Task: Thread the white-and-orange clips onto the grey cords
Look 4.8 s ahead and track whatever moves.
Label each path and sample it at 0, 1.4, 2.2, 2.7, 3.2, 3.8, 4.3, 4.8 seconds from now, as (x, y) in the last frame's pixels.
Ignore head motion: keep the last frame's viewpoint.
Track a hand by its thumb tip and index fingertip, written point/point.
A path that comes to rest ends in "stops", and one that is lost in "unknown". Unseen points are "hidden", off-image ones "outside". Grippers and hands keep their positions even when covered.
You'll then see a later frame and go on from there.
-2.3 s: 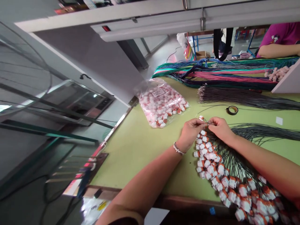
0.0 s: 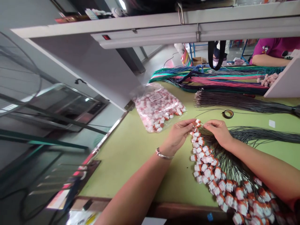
left hand: (195, 125)/(196, 121) (202, 129)/(201, 127) (203, 131)/(204, 130) (179, 119)/(182, 117) (175, 117)/(177, 112) (198, 125)/(199, 124) (200, 127)/(201, 124) (200, 126)/(200, 124)
right hand: (204, 125)/(204, 129) (204, 126)/(209, 130) (205, 131)/(206, 132) (206, 124)/(205, 125) (205, 126)/(206, 128) (206, 128)/(208, 128) stops

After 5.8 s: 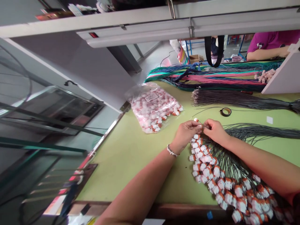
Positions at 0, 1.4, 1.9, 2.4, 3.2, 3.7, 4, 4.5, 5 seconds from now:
white-and-orange clip: hidden hidden hidden (193, 126) (195, 127) stops
left hand: (203, 127)/(201, 126) (166, 119)/(170, 116) (168, 119)/(170, 115) (193, 125)/(195, 124) (195, 128)/(195, 126) (199, 129)/(197, 127) (198, 128)/(197, 128) stops
right hand: (203, 129)/(205, 130) (205, 121)/(202, 118) (204, 121)/(205, 124) (203, 123)/(203, 126) (203, 125)/(205, 128) (202, 127)/(203, 130) (201, 128)/(202, 131) (201, 130)/(204, 132) (202, 127)/(203, 127)

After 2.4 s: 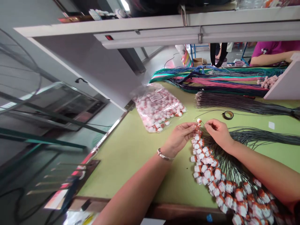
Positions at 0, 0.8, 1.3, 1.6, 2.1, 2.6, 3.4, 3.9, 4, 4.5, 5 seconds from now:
grey cord bundle with white-and-orange clips: (230, 162) (229, 163) (229, 163) (230, 163) (229, 163) (230, 161) (238, 167) (249, 174) (253, 164) (257, 156) (254, 160)
white-and-orange clip: (196, 128) (198, 129) (200, 130) (200, 131) (201, 131) (199, 130) hidden hidden hidden hidden hidden
left hand: (196, 127)/(198, 126) (198, 129)/(198, 128) (202, 131)/(200, 128) (201, 129)/(200, 130) (202, 130)/(201, 130) (200, 131)/(199, 130) (249, 162)/(232, 158) (264, 175)/(260, 161) (264, 170)/(264, 156) (281, 174)/(271, 146) (266, 178)/(264, 165)
right hand: (206, 125)/(206, 128) (206, 127)/(207, 130) (205, 128)/(205, 132) (204, 130)/(205, 133) (204, 132)/(206, 134) (205, 129)/(206, 129) (269, 180)/(259, 171) (297, 172)/(266, 165) outside/(276, 169) outside/(293, 125) outside

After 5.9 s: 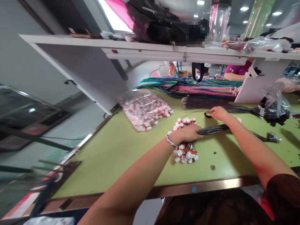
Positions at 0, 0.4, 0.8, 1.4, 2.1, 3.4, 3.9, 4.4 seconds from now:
grey cord bundle with white-and-orange clips: (199, 133) (196, 130) (198, 133) (198, 134) (200, 136) (198, 137) (198, 137) (205, 138)
black tape roll: (208, 114) (213, 109) (204, 137) (205, 140) hidden (194, 144) (201, 142) (208, 140)
left hand: (202, 137)/(200, 139) (200, 134)/(198, 135) (199, 137)/(197, 138) (198, 137)/(197, 138) (199, 138)/(201, 140) (197, 137)/(198, 134) (201, 140)/(204, 133) (208, 138)/(208, 135)
right hand: (211, 116)/(210, 116) (214, 115)/(212, 115) (205, 141)/(208, 146) (205, 143)/(206, 144) unknown

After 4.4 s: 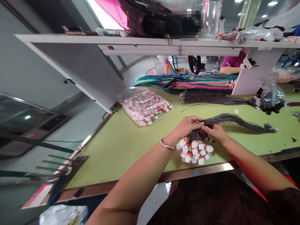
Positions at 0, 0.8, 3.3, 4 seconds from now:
grey cord bundle with white-and-orange clips: (202, 125) (198, 131) (268, 176) hidden
black tape roll: (206, 128) (204, 134) (215, 114) (215, 114)
grey cord bundle with bare metal tips: (215, 100) (215, 100) (215, 100) (219, 93)
left hand: (206, 125)/(206, 123) (204, 132)/(208, 131) (246, 149)/(247, 152) (233, 144)/(235, 145)
right hand: (201, 126)/(199, 130) (205, 132)/(203, 139) (292, 168)/(286, 174) (252, 86)/(254, 86)

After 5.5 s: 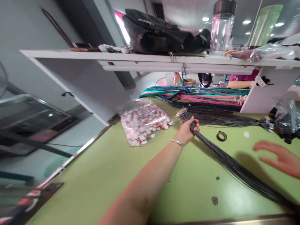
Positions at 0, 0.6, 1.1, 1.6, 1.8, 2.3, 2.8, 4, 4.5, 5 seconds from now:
grey cord bundle with bare metal tips: (227, 161) (212, 157) (214, 157) (210, 157) (211, 158) (209, 159) (211, 157) (209, 153) (204, 149) (198, 143)
left hand: (194, 115)/(197, 122) (189, 120)/(193, 125) (191, 120)/(193, 123) (187, 128)/(191, 131) (189, 130)/(192, 134) (188, 140)/(193, 144) (191, 138)/(195, 143) (169, 180)/(168, 185) (162, 135)/(164, 134) (165, 120)/(162, 121)
right hand: (245, 150)/(240, 143) (196, 106)/(200, 110) (194, 106)/(198, 111) unknown

